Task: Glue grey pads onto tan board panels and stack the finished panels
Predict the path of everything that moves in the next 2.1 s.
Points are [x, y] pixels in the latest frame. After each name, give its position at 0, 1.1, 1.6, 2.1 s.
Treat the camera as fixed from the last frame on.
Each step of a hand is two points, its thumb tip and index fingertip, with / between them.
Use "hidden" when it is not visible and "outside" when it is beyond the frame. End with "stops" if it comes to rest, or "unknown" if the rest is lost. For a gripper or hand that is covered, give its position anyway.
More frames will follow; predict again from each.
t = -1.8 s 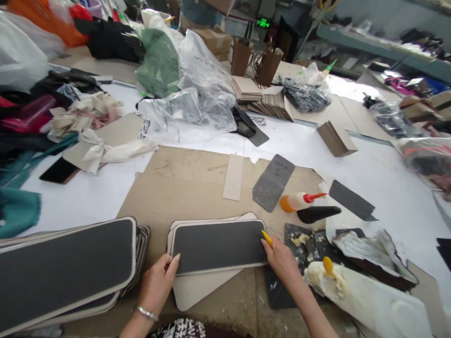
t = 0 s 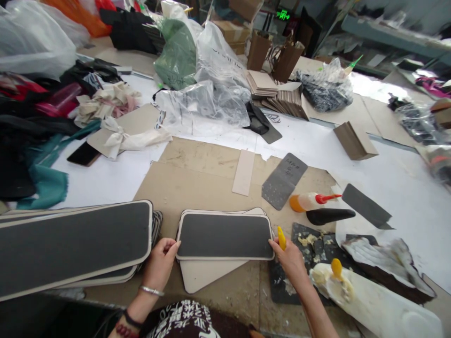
left hand: [181, 241]/[176, 248] [184, 185]/[185, 191] unknown

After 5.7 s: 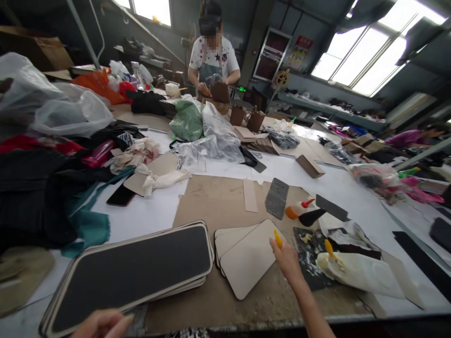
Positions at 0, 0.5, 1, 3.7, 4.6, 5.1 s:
tan board panel: [250, 258] [254, 261] hidden [254, 244] stops
yellow glue brush: [278, 240] [285, 237] [365, 268] [329, 278] [253, 237] [296, 236]
right hand: [271, 239]/[272, 245] [284, 243]/[284, 243] [367, 264]/[353, 261] [330, 272]/[323, 272] [254, 236]/[250, 235] [296, 234]/[294, 236]

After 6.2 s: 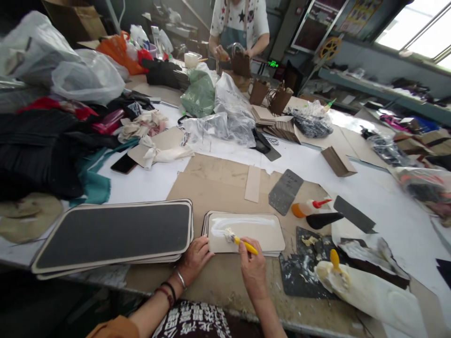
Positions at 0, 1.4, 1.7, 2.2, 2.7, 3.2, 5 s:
yellow glue brush: [242, 243] [286, 259] [299, 246] [287, 230] [241, 230] [227, 252] [290, 228]
right hand: [243, 243]/[240, 240] [287, 258]/[284, 257] [299, 247]/[296, 242] [287, 230]/[284, 226] [241, 230]/[237, 224] [225, 253]/[220, 249] [299, 228]/[292, 228]

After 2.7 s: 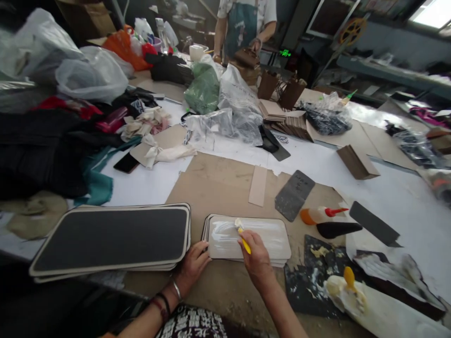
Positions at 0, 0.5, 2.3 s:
yellow glue brush: [244, 239] [227, 264] [299, 240]
right hand: [243, 241]/[238, 234] [224, 266]/[219, 262] [309, 242]/[301, 240]

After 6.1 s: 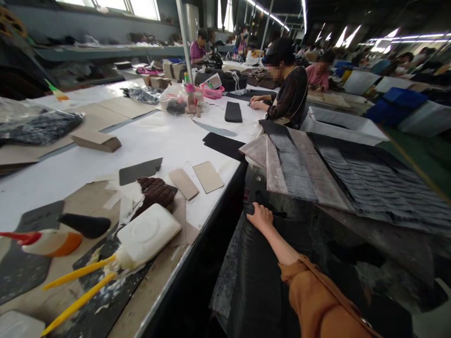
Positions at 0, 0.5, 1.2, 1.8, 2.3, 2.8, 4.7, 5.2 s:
stack of grey pads: [252, 208] [279, 214] [300, 276] [298, 296] [247, 295] [54, 317] hidden outside
right hand: [250, 215]/[254, 206] [280, 224]/[286, 209] [297, 317]/[311, 281] outside/[313, 307] [293, 272]/[291, 269] [190, 227]/[177, 213] outside outside

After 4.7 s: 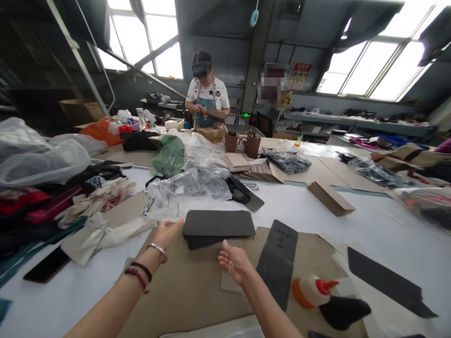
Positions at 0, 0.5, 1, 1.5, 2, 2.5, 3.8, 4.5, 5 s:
tan board panel: [218, 330] [218, 330] [218, 330] [218, 330] [218, 330] [218, 330] [218, 330] [218, 330] outside
grey pad: hidden [219, 220] [218, 219] [166, 334] outside outside outside outside outside
right hand: [226, 232]/[226, 241] [217, 237]/[216, 225] [223, 227]/[220, 226] outside outside outside outside outside outside

